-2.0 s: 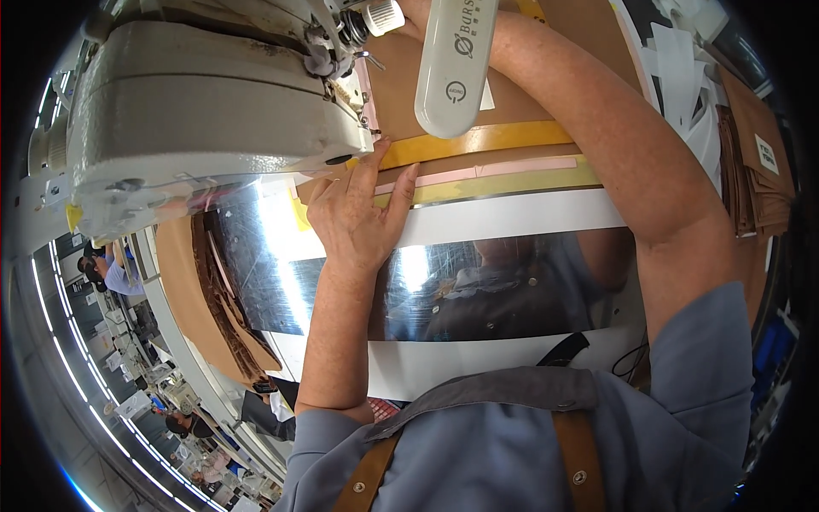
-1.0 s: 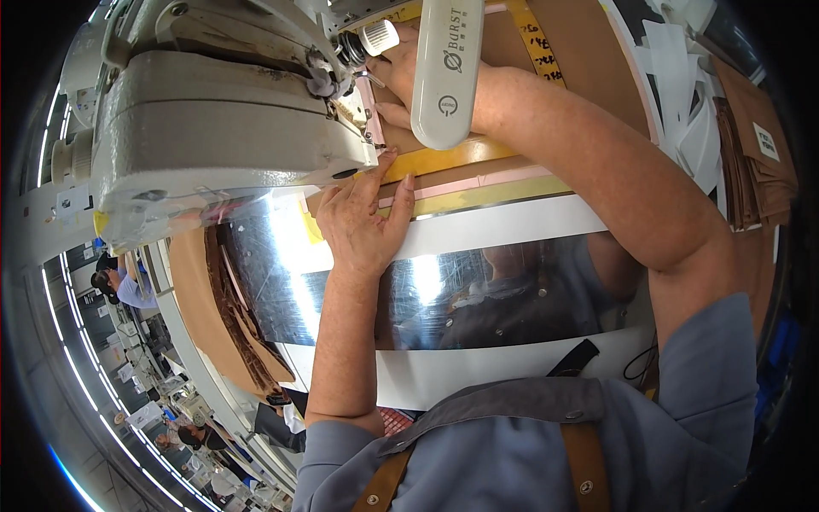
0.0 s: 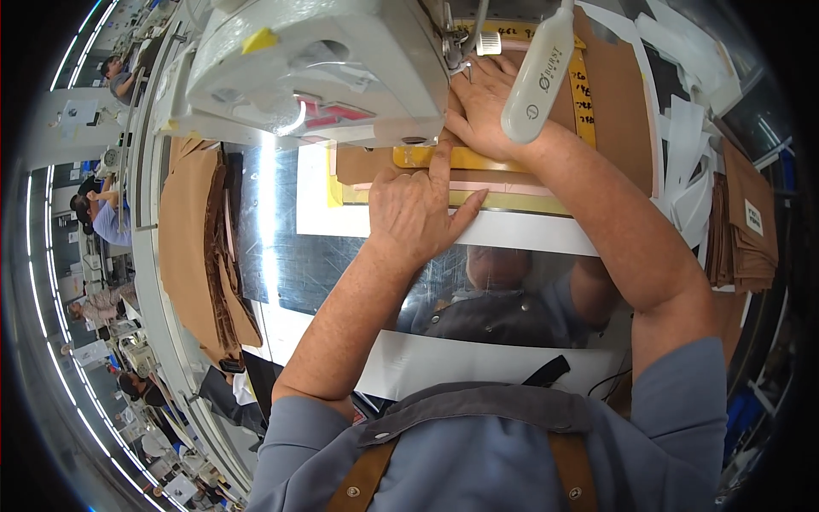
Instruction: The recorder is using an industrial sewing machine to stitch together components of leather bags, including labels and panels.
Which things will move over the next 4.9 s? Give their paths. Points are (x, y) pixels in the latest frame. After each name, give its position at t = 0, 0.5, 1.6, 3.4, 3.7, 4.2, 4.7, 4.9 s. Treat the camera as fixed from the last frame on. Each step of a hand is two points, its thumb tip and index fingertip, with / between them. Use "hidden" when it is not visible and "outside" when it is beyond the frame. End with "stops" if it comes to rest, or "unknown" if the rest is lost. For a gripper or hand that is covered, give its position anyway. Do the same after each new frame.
brown leather panel with white logo label: (505, 102) (506, 97) (506, 92) (503, 191) stops
left hand: (479, 189)/(446, 139) (477, 188)/(453, 140) (478, 185)/(449, 134) (465, 291)/(454, 240) (465, 246)/(456, 203) (455, 202)/(439, 151) stops
right hand: (443, 108)/(452, 77) (450, 110)/(455, 84) (448, 100)/(452, 72) (458, 186)/(451, 144) (461, 192)/(452, 151) (468, 197)/(462, 155) (566, 170)/(574, 145) (561, 164)/(571, 144)

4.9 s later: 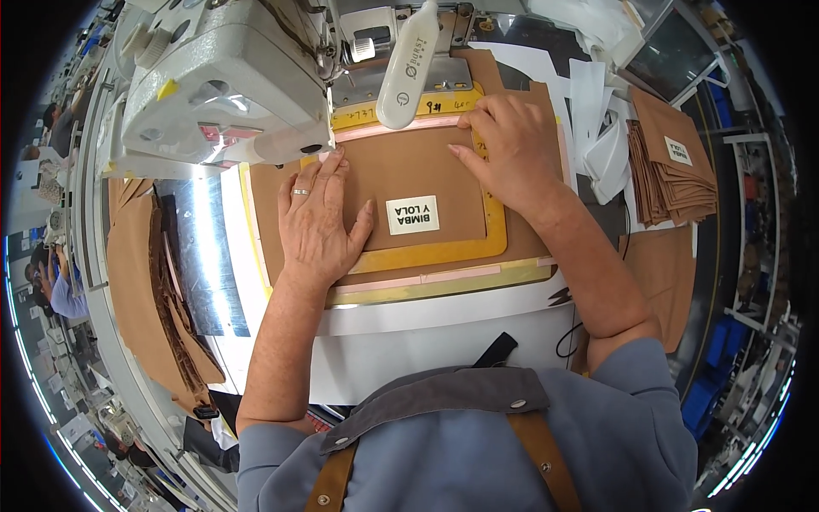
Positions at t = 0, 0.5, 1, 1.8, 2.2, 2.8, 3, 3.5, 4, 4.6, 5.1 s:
brown leather panel with white logo label: (408, 189) (409, 190) (409, 188) (410, 188) (409, 188) (411, 186) (411, 185) (399, 189) (369, 193) (330, 199) (303, 205)
left hand: (364, 204)/(344, 164) (364, 202)/(343, 165) (364, 203)/(343, 165) (363, 202)/(344, 162) (364, 203)/(345, 162) (367, 203)/(352, 160) (368, 201)/(352, 159) (357, 206)/(340, 165) (333, 205)/(314, 167) (300, 208)/(278, 174) (278, 210)/(254, 182)
right hand: (462, 147)/(467, 127) (461, 140)/(468, 127) (466, 126)/(479, 121) (470, 147)/(467, 145) (410, 192)/(419, 142) (431, 186)/(423, 137) (426, 187)/(423, 137) (415, 186)/(413, 137) (391, 188)/(390, 141) (381, 191)/(384, 148) (356, 199)/(359, 158)

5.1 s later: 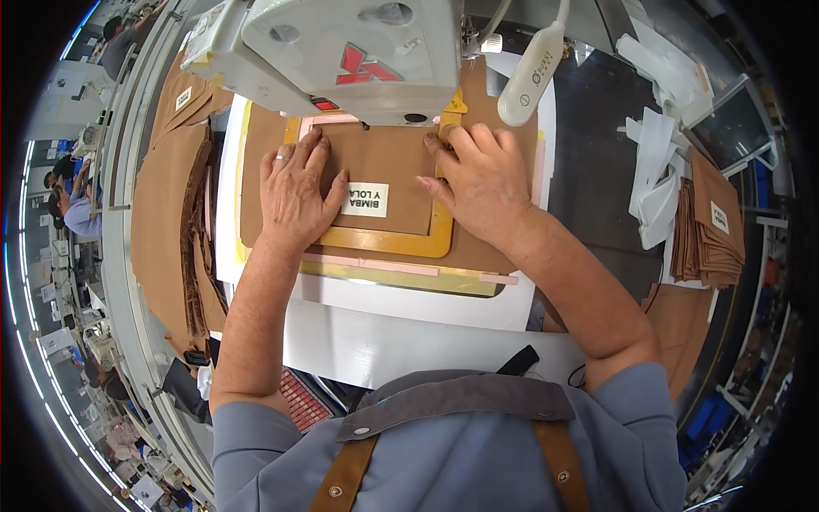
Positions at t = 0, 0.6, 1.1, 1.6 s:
left hand: (339, 174)/(321, 141) (398, 171)/(402, 138) (407, 174)/(416, 134) (409, 174)/(418, 134)
right hand: (424, 183)/(437, 145) (416, 185)/(422, 146) (433, 230)/(416, 224) (424, 243)/(418, 229)

